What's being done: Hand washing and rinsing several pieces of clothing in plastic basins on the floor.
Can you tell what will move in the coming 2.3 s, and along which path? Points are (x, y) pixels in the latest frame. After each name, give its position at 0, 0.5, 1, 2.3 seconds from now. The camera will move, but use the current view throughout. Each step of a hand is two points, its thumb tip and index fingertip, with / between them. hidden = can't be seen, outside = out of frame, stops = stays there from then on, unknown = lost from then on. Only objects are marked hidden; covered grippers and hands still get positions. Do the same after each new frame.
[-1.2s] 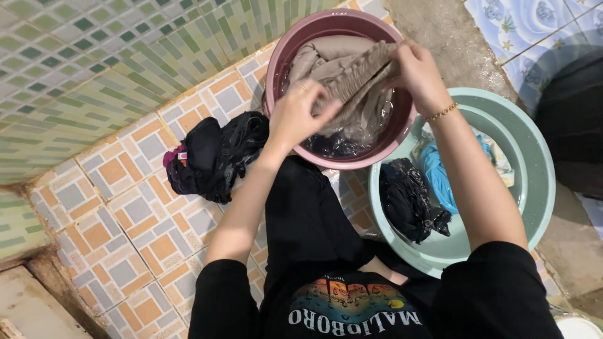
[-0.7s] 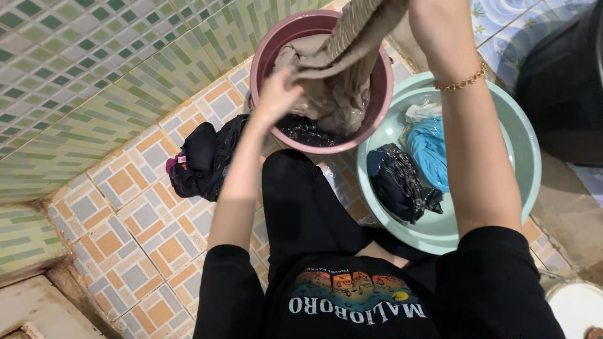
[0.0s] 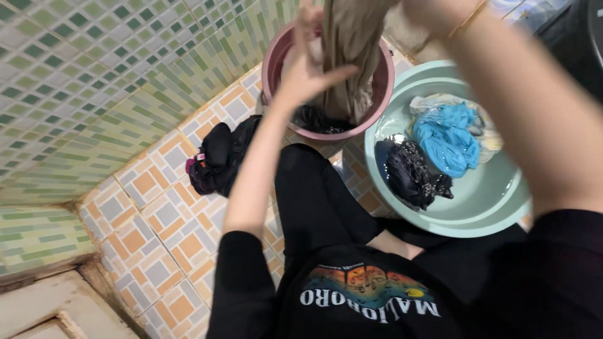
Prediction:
taupe wet garment: (345, 70) (355, 70) (327, 64) (302, 106)
left hand: (351, 66)/(310, 2) outside (304, 45)/(301, 24) (287, 95)/(294, 79)

